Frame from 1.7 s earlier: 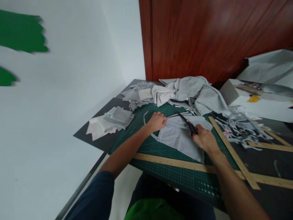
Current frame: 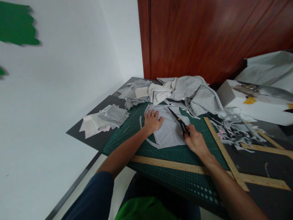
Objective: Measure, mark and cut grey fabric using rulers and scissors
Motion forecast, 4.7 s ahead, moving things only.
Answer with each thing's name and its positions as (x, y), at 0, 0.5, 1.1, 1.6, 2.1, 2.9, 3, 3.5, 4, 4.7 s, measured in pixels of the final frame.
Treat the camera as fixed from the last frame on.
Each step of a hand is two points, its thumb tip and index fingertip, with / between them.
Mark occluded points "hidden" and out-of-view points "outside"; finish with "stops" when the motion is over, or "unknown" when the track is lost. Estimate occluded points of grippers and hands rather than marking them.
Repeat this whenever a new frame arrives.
black scissors: (180, 122) (184, 124) (181, 124) (188, 121) (192, 118) (188, 127) (187, 129) (187, 139) (191, 139) (190, 139)
flat grey fabric panel: (168, 126) (168, 126) (167, 126) (170, 125) (171, 120) (175, 121) (175, 120) (175, 121) (174, 120) (175, 118)
thin grey fabric strip: (147, 139) (147, 139) (147, 139) (147, 139) (147, 139) (147, 139) (147, 139) (151, 137) (155, 145) (157, 139)
left hand: (163, 118)/(158, 111) (159, 119)/(159, 115) (162, 134)/(165, 126) (172, 128)/(171, 121) (177, 115)/(174, 109) (174, 134)/(174, 132) (175, 142)/(174, 139) (165, 137)/(168, 138) (173, 133)/(171, 126) (171, 133)/(172, 132)
right hand: (185, 132)/(185, 129) (188, 136)/(188, 131) (188, 136)/(186, 129) (194, 135)/(193, 128) (190, 130)/(191, 123) (184, 130)/(187, 128) (185, 131)/(187, 129) (186, 142)/(187, 139) (190, 143)/(190, 138) (191, 145)/(191, 141)

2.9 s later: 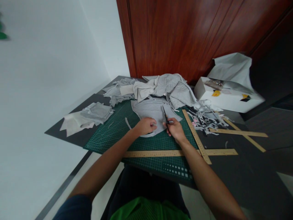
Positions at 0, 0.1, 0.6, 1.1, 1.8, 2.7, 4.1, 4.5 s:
black scissors: (167, 120) (165, 121) (164, 129) (168, 129) (167, 130) (166, 138) (161, 140) (160, 138)
thin grey fabric strip: (130, 126) (130, 126) (131, 128) (139, 138) (140, 133) (133, 129) (144, 131) (144, 131)
left hand: (155, 126)/(156, 126) (156, 134)/(155, 132) (147, 130)/(151, 131) (154, 127)/(154, 120) (153, 127)/(154, 126) (150, 130)/(153, 127) (146, 122)/(144, 122) (146, 124)/(143, 124)
right hand: (163, 122)/(166, 121) (163, 123)/(165, 121) (163, 131)/(164, 129) (167, 132)/(168, 129) (167, 134)/(168, 131) (167, 143)/(168, 140) (166, 144)/(164, 141) (164, 141)/(162, 138)

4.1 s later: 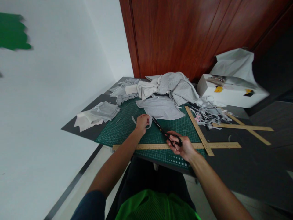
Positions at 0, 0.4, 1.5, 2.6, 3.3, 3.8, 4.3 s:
black scissors: (165, 133) (163, 131) (161, 130) (170, 120) (167, 120) stops
thin grey fabric strip: (148, 126) (149, 126) (148, 126) (147, 126) (146, 124) (143, 117) hidden
left hand: (150, 118)/(148, 118) (150, 120)/(147, 120) (149, 121)/(147, 121) (144, 120)/(144, 122) (142, 123)/(143, 125) (140, 118)/(141, 120) (162, 106)/(163, 100)
right hand: (169, 135)/(167, 134) (167, 133)/(165, 132) (165, 131)/(164, 131) (169, 126)/(171, 122) (168, 128)/(168, 122) stops

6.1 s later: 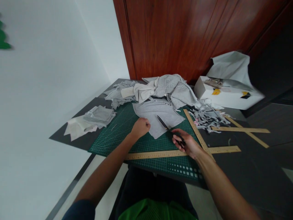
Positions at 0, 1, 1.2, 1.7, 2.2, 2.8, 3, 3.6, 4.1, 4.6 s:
black scissors: (170, 131) (178, 157) (174, 158) (165, 149) (165, 149) (165, 149) (165, 149) (162, 145) (160, 145) (159, 143)
left hand: (149, 125)/(150, 127) (151, 137)/(153, 139) (150, 137)/(154, 138) (151, 137)/(153, 140) stops
right hand: (173, 135)/(173, 133) (184, 159)/(180, 158) (179, 160)/(178, 159) (167, 151)/(167, 151) (167, 152)/(167, 150) (168, 154)/(168, 151) (168, 155)/(167, 151) (165, 153)/(165, 149) (163, 152)/(163, 146) (162, 149)/(162, 144)

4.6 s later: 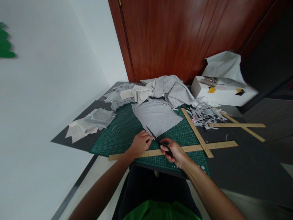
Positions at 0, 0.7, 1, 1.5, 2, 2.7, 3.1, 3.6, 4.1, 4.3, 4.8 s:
black scissors: (158, 141) (156, 137) (155, 137) (154, 135) (153, 134) (151, 132) (150, 130) (149, 129) (150, 130) (155, 129) (169, 123)
left hand: (151, 137)/(153, 140) (151, 138)/(153, 141) (150, 138)/(153, 141) (150, 138)/(153, 141) (150, 139)/(153, 142) (150, 139)/(153, 142) (150, 139)/(153, 142) (150, 140)/(153, 143) (137, 123)/(138, 123) (132, 120)/(132, 119) (165, 132)/(167, 124)
right hand: (160, 146)/(161, 142) (158, 142)/(158, 139) (158, 142)/(158, 138) (156, 140)/(156, 137) (154, 137)/(154, 135) (153, 135)/(152, 133) (151, 133)/(151, 132) (151, 132)/(151, 130) (153, 133)/(152, 130) (158, 135)/(157, 130) (164, 128)/(169, 122)

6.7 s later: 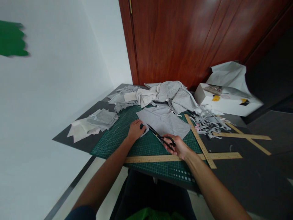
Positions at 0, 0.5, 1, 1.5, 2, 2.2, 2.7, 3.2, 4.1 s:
black scissors: (160, 137) (155, 134) (154, 133) (154, 133) (152, 131) (152, 130) (151, 128) (150, 128) (148, 125)
right hand: (163, 138)/(163, 139) (157, 134)/(157, 135) (156, 133)/(156, 134) (156, 135)/(156, 134) (154, 134)/(156, 135) (153, 133)/(156, 135) (152, 131)/(155, 134) (151, 130)/(154, 133) (150, 128)/(152, 131)

